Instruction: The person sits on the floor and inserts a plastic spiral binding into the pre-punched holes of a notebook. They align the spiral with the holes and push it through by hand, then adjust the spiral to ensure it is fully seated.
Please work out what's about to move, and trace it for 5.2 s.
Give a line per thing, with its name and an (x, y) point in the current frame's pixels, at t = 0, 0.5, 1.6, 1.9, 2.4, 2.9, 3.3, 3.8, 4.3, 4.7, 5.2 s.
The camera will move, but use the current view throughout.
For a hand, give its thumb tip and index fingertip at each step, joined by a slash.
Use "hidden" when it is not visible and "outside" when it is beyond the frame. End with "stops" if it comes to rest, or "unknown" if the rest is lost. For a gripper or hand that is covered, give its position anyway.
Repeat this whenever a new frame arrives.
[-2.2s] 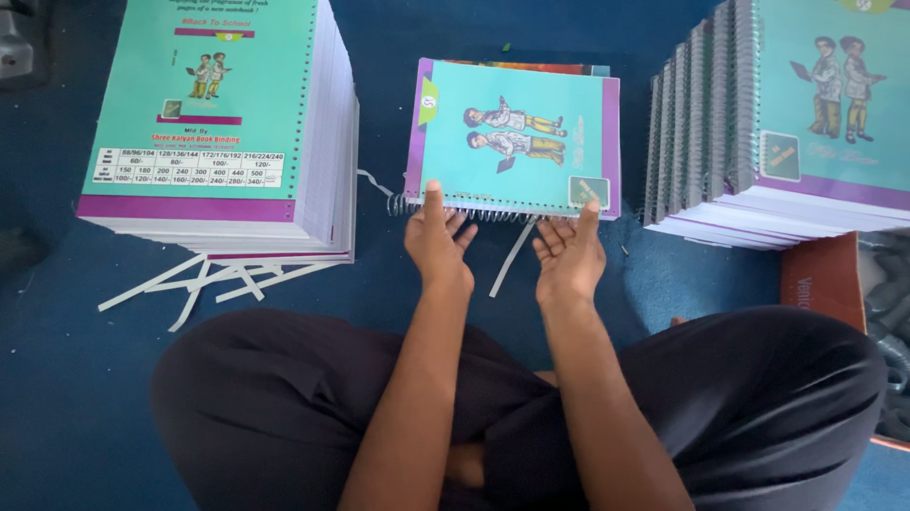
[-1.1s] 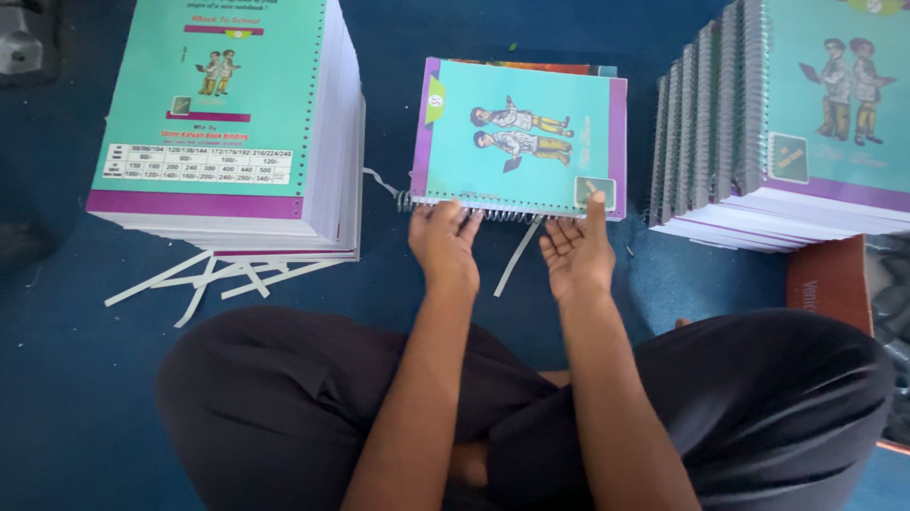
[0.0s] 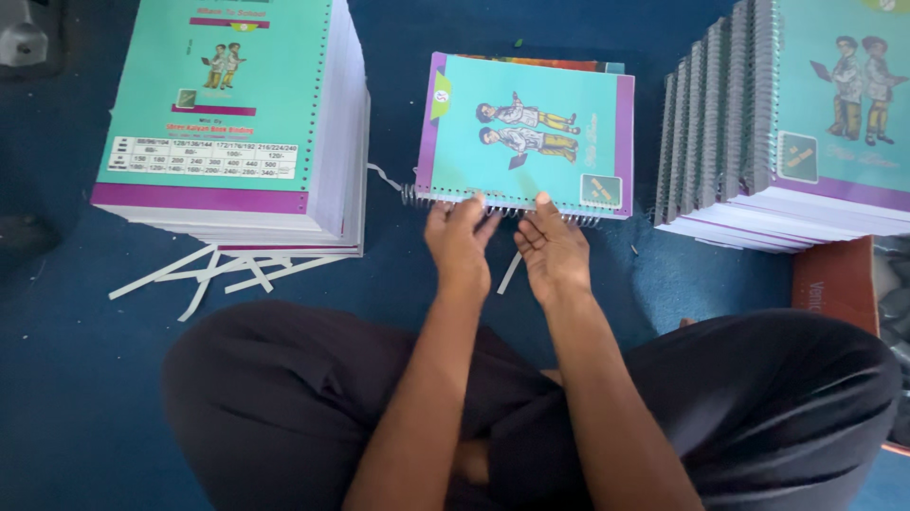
left hand: (479, 192)/(465, 186) (451, 191)/(453, 190) (444, 187)/(450, 195) (437, 185)/(443, 204) (432, 225)/(421, 199) (443, 192)/(444, 194) (470, 195)/(454, 191) (465, 193)/(467, 193) (450, 189)/(451, 206) (440, 201)/(439, 190) (448, 191)/(442, 207)
right hand: (543, 197)/(541, 204) (543, 205)/(545, 204) (578, 195)/(558, 208) (612, 210)/(586, 204) (620, 202)/(578, 205) (615, 199)/(578, 203) (567, 195)/(562, 207) (554, 207)/(552, 205) (563, 207)/(554, 202) (567, 196)/(558, 212) (584, 209)/(573, 206)

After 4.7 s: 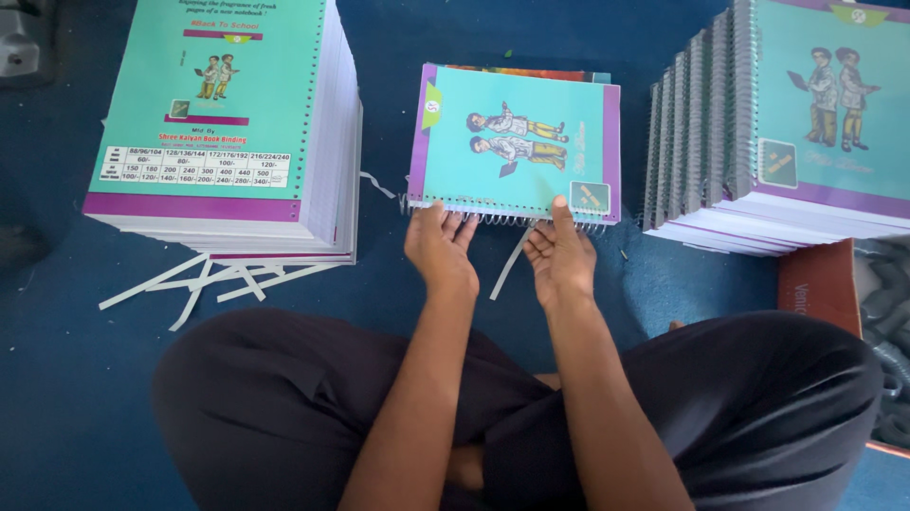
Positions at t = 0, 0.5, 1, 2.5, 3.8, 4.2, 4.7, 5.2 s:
left hand: (435, 205)/(434, 194) (443, 195)/(437, 211) (437, 200)/(434, 194) (431, 194)/(434, 216) (440, 202)/(446, 205) (468, 199)/(467, 212) (448, 196)/(446, 213) (444, 197)/(444, 215)
right hand: (560, 200)/(551, 216) (577, 213)/(566, 210) (572, 202)/(561, 216) (607, 216)/(582, 216) (561, 211)/(541, 217) (534, 217)/(532, 211) (538, 216)/(532, 209) (549, 213)/(535, 210)

